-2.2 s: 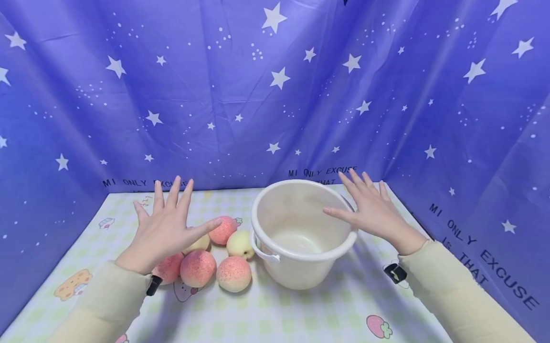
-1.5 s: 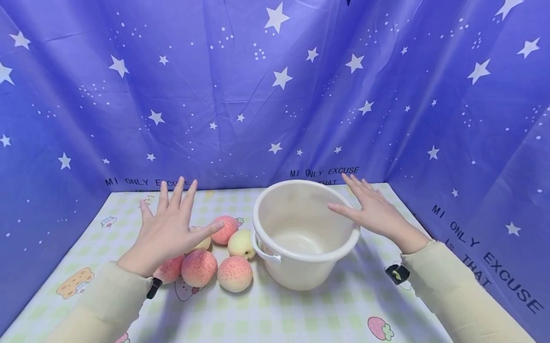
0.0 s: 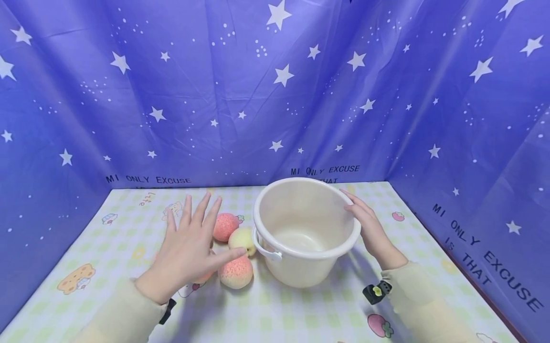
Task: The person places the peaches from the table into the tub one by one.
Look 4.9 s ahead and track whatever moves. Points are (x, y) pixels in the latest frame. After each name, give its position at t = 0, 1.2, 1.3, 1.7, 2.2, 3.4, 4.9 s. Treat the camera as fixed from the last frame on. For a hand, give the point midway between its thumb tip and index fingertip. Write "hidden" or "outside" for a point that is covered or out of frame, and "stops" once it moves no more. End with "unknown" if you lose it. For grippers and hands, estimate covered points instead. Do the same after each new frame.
pink and yellow peach: (236, 272) (236, 272) (236, 272) (236, 272) (238, 270) (237, 268) (235, 243)

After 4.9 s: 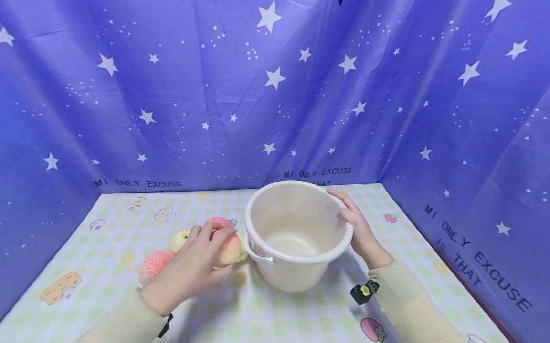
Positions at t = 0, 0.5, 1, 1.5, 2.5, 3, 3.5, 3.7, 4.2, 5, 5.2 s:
pink and yellow peach: (225, 248) (225, 241) (226, 234) (228, 224) (237, 210) (245, 206) (254, 202) (258, 201) (265, 200) (279, 199) (282, 199)
left hand: (239, 248) (242, 241) (242, 231) (246, 221) (255, 207) (262, 204) (271, 201) (274, 200) (281, 199) (296, 199) (299, 200)

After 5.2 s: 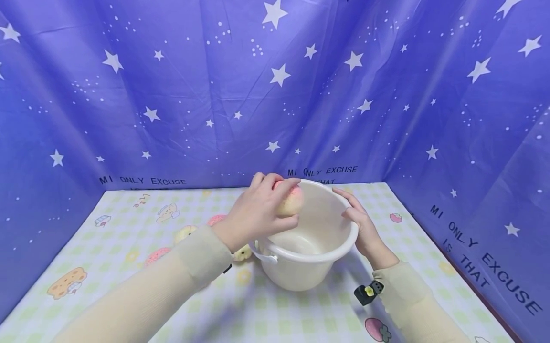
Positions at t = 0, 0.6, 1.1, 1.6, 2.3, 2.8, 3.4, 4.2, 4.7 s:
pink and yellow peach: (287, 198) (297, 202) (300, 203) (302, 207) (301, 243) hidden hidden hidden hidden
left hand: (304, 199) (310, 203) (315, 204) (318, 207) (317, 207) (306, 204) (283, 206) (261, 218) (247, 228)

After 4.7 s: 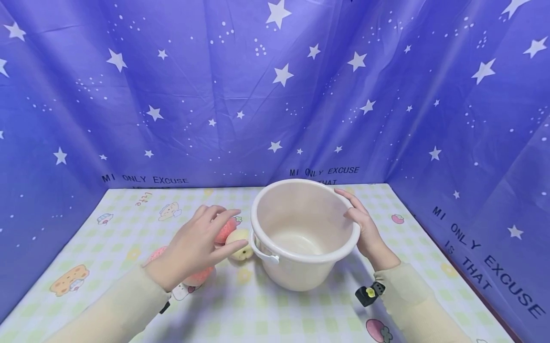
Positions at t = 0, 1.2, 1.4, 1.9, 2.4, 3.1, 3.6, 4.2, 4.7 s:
pink peach: (198, 272) (198, 272) (198, 272) (198, 272) (200, 268) (201, 266) (201, 265) (204, 263) (210, 256)
left hand: (249, 228) (226, 243) (225, 246) (221, 257) (219, 264) (219, 270) (218, 268) (222, 263) (226, 257)

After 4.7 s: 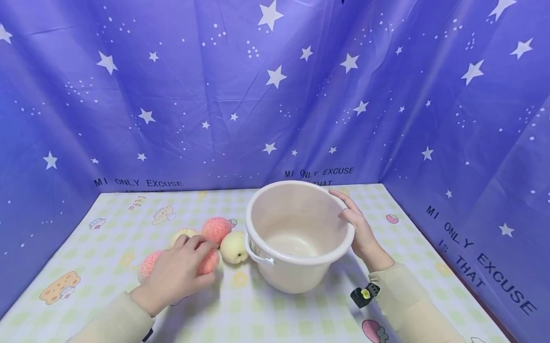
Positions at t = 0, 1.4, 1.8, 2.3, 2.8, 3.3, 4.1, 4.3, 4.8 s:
pink peach: (203, 259) (216, 238) (217, 234) (221, 232) (224, 229) (227, 225) (233, 215) (235, 213) (237, 209)
left hand: (220, 260) (233, 235) (234, 232) (236, 230) (240, 227) (246, 224) (250, 211) (252, 209) (254, 206)

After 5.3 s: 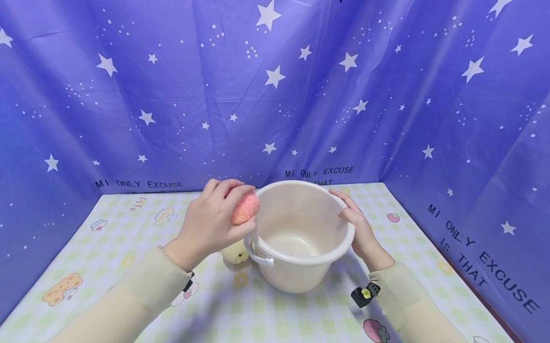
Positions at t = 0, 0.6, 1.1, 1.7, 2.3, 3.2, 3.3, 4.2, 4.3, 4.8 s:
pink peach: (242, 207) (249, 207) (256, 205) (264, 204) (272, 205) (280, 207) (281, 207) (290, 208) (291, 208) (295, 209)
left hand: (258, 204) (265, 204) (272, 202) (280, 201) (288, 202) (296, 205) (296, 206) (307, 208) (308, 209) (311, 209)

